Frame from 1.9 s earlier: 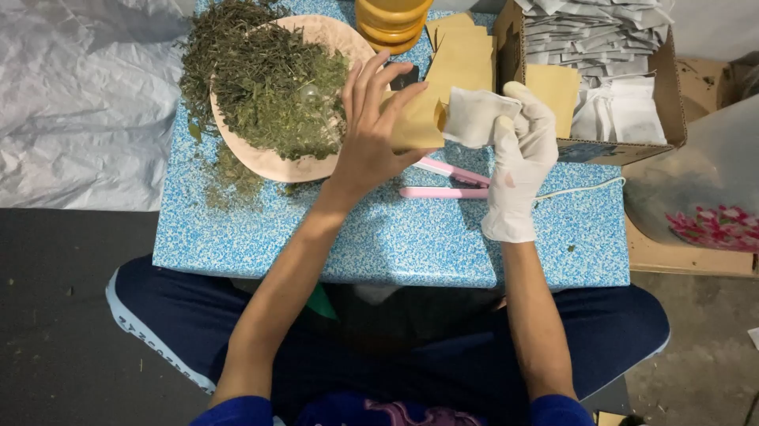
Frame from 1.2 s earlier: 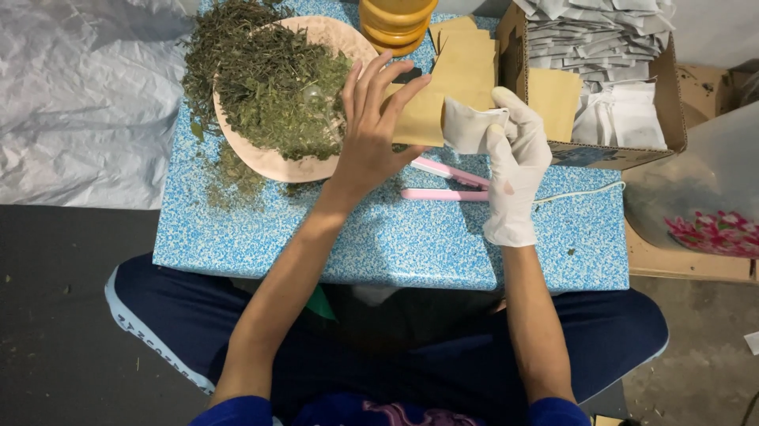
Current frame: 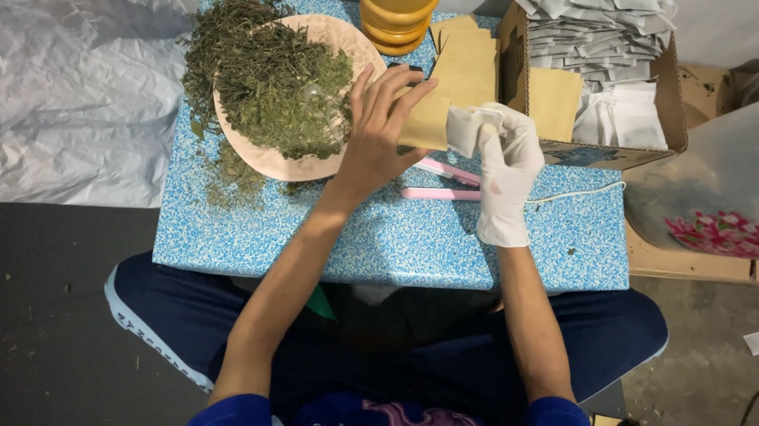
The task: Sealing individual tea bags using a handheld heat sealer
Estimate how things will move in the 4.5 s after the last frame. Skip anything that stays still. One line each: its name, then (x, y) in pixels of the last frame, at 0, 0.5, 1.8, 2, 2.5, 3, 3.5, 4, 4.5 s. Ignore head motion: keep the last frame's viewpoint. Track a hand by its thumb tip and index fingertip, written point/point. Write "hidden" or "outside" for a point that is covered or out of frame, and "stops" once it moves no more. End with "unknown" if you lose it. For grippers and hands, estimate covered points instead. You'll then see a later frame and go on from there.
white tea bag: (467, 129) (477, 129) (465, 122) (461, 123) (462, 120) (461, 124) (456, 124) (450, 132) (447, 124)
left hand: (447, 145)/(434, 82) (448, 143)/(436, 85) (446, 132)/(438, 86) (442, 131)/(438, 88) (446, 149)/(441, 87) (453, 139)/(438, 81) (435, 122)/(425, 91) (443, 133)/(429, 99) (408, 123)/(423, 88)
right hand: (483, 129)/(490, 114) (458, 139)/(487, 129) (469, 126)/(446, 134) (463, 132)/(447, 140) (463, 129)/(443, 132) (464, 139)/(449, 116) (442, 125)/(427, 131) (425, 152)/(421, 151) (451, 134)/(443, 149)

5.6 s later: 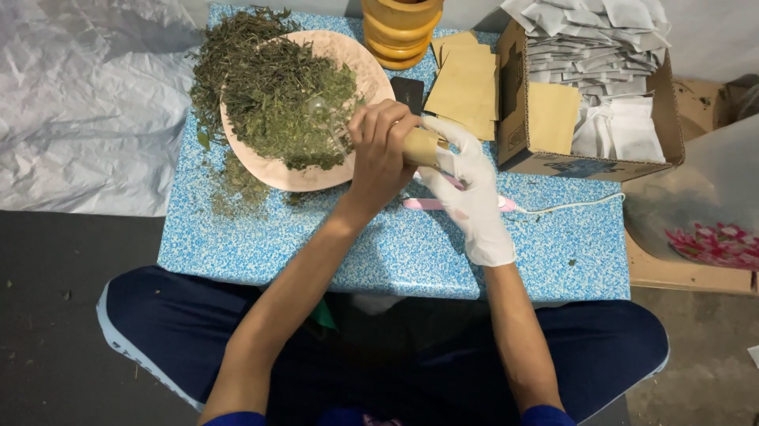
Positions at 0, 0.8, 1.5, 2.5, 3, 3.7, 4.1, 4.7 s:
brown paper sachet: (420, 146) (422, 147) (416, 141) (422, 148) (422, 147) (421, 147) (420, 147) (439, 149)
left hand: (433, 139)/(427, 113) (435, 136)/(426, 116) (429, 137)/(417, 109) (428, 153)/(428, 114) (434, 145)/(432, 115) (448, 151)/(436, 111) (437, 146)/(430, 110) (448, 164)/(430, 127)
right hand: (420, 168)/(418, 140) (422, 168)/(423, 146) (418, 164)/(419, 148) (408, 169)/(417, 161) (411, 163)/(417, 163) (417, 168)/(416, 165) (422, 165)/(430, 149) (473, 145)/(472, 138)

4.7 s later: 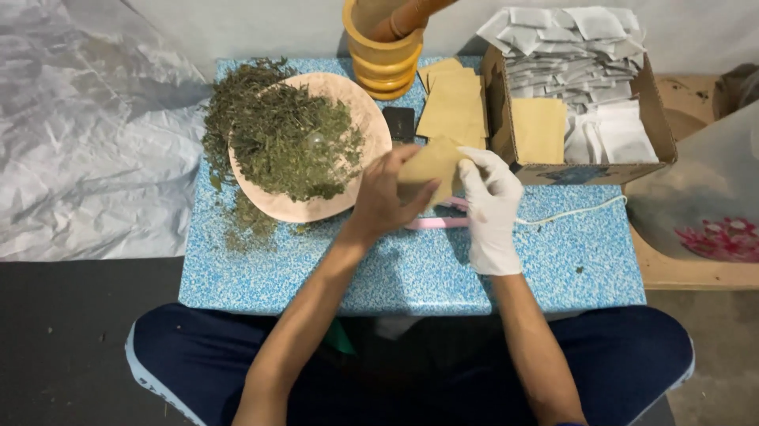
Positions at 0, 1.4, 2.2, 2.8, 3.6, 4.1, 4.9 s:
brown paper sachet: (429, 169) (431, 180) (419, 162) (399, 148) (388, 152) (395, 161) (409, 179)
pink handheld heat sealer: (448, 215) (448, 215) (448, 215) (442, 213) (493, 159) (446, 136) (432, 159)
left hand: (441, 182)/(419, 149) (430, 171)/(416, 168) (409, 148)/(396, 157) (392, 136)/(381, 150) (377, 135)/(373, 147) (378, 142)/(382, 153) (405, 160)/(408, 159)
right hand: (460, 163)/(459, 156) (451, 160)/(460, 146) (475, 150)/(481, 125) (423, 239)/(438, 167) (477, 176)/(499, 145) (419, 156)/(452, 128) (403, 175)/(436, 153)

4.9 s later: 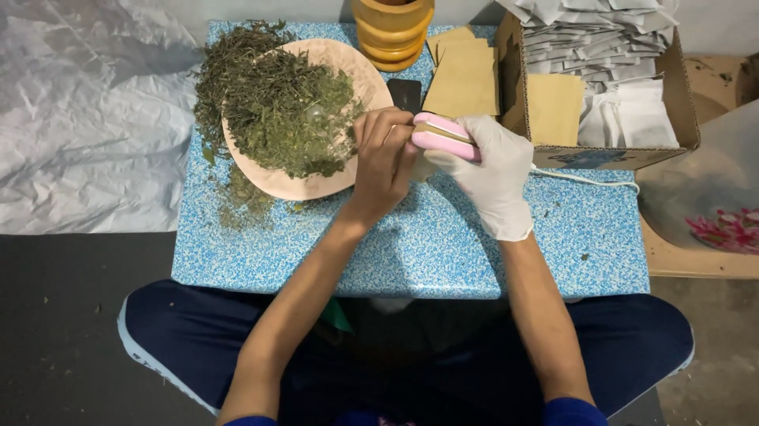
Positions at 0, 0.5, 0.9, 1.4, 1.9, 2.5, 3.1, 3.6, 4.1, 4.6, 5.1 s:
pink handheld heat sealer: (447, 137) (445, 139) (448, 140) (448, 142) (453, 138) (452, 138) (452, 139) (453, 138) (468, 134) (460, 139) (454, 139)
left hand: (419, 137)/(421, 137) (421, 138)/(421, 141) (422, 140)/(422, 141) (422, 140)/(420, 145) (426, 135)/(421, 142) (427, 132)/(416, 145) (424, 134)/(415, 149) (422, 132)/(412, 147) (382, 124)/(391, 123) (420, 146)/(413, 134) (416, 134)/(407, 151)
right hand: (415, 154)/(451, 131) (417, 154)/(449, 136) (418, 155)/(450, 136) (423, 149)/(449, 139) (418, 150)/(449, 138) (422, 150)/(453, 135) (433, 148)/(451, 129) (435, 147)/(453, 130) (450, 135)/(461, 125) (435, 145)/(460, 137) (425, 152)/(451, 138)

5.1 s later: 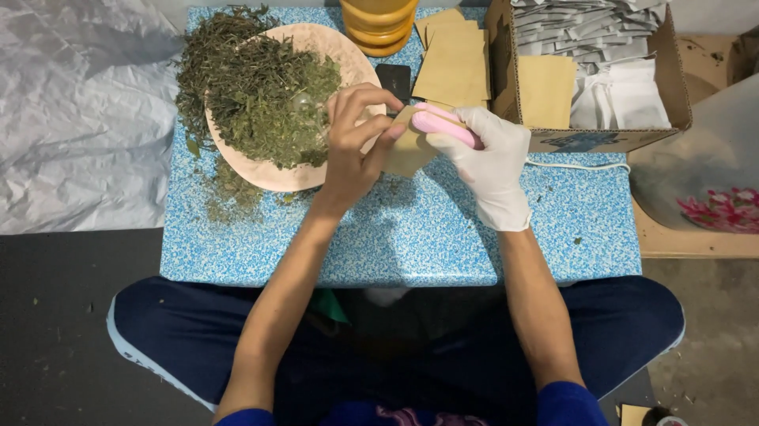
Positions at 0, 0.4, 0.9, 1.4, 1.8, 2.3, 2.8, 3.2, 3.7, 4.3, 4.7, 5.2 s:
brown paper sachet: (408, 144) (406, 144) (402, 141) (399, 139) (395, 135) (390, 133) (370, 121) (386, 132) (407, 149) (411, 159) (407, 161) (408, 166)
pink handheld heat sealer: (446, 125) (445, 126) (448, 126) (450, 124) (454, 122) (458, 121) (488, 112) (473, 110) (446, 126) (441, 131) (437, 136) (436, 139)
left hand: (407, 120)/(399, 139) (402, 119)/(394, 139) (397, 116)/(392, 135) (389, 114)/(385, 133) (382, 114)/(381, 131) (372, 112)/(373, 129) (348, 104)/(355, 121) (366, 110)/(369, 130) (400, 129)/(401, 146) (409, 137)/(411, 147) (407, 138)/(413, 146) (407, 142)/(408, 151)
right hand: (417, 139)/(444, 125) (418, 139)/(446, 127) (419, 137)/(446, 125) (424, 134)/(448, 126) (425, 130)/(448, 123) (432, 130)/(458, 121) (458, 114)/(476, 112) (443, 118)/(466, 103) (412, 146)/(451, 127) (400, 150)/(442, 128) (401, 149)/(436, 137) (402, 148)/(436, 140)

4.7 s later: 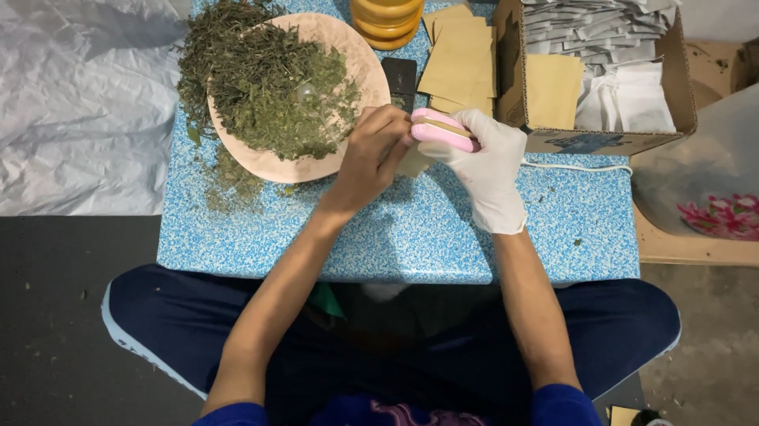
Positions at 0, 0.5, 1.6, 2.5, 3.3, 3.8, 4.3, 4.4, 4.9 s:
brown paper sachet: (414, 155) (415, 160) (421, 160) (423, 160) (425, 165) stops
pink handheld heat sealer: (445, 130) (443, 134) (446, 136) (446, 137) (446, 140) (450, 141) stops
left hand: (415, 131)/(420, 140) (415, 135)/(415, 144) (440, 140)/(424, 137) (442, 153)/(423, 136) (450, 150)/(421, 140) (453, 154)/(418, 144) (450, 155)/(428, 145) (449, 159)/(426, 146) (454, 154)/(428, 147)
right hand: (408, 142)/(444, 131) (409, 141)/(443, 135) (422, 146)/(455, 133) (439, 131)/(461, 138) (440, 132)/(460, 133) (444, 134)/(465, 141) (451, 134)/(466, 140) (447, 137)/(464, 140) (455, 132)/(469, 144)

